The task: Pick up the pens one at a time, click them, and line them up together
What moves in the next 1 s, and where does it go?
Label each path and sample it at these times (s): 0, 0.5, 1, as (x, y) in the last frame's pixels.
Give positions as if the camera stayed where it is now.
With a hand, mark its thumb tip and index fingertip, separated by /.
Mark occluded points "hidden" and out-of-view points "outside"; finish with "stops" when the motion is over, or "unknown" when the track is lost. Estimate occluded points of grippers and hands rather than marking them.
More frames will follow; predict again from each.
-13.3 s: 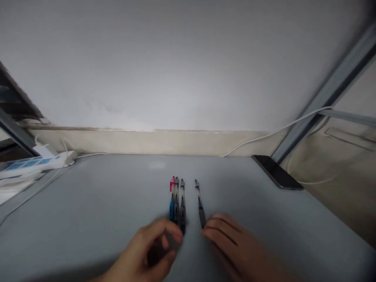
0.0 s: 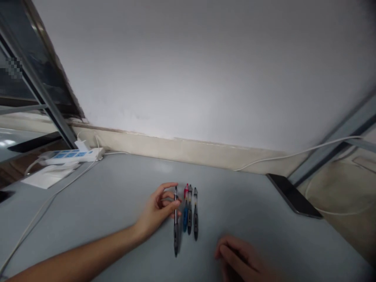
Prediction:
black and clear click pen: (176, 220) (182, 204) (182, 204)
left hand: (182, 199)/(178, 186) (179, 196)/(179, 182) (175, 213)/(180, 213)

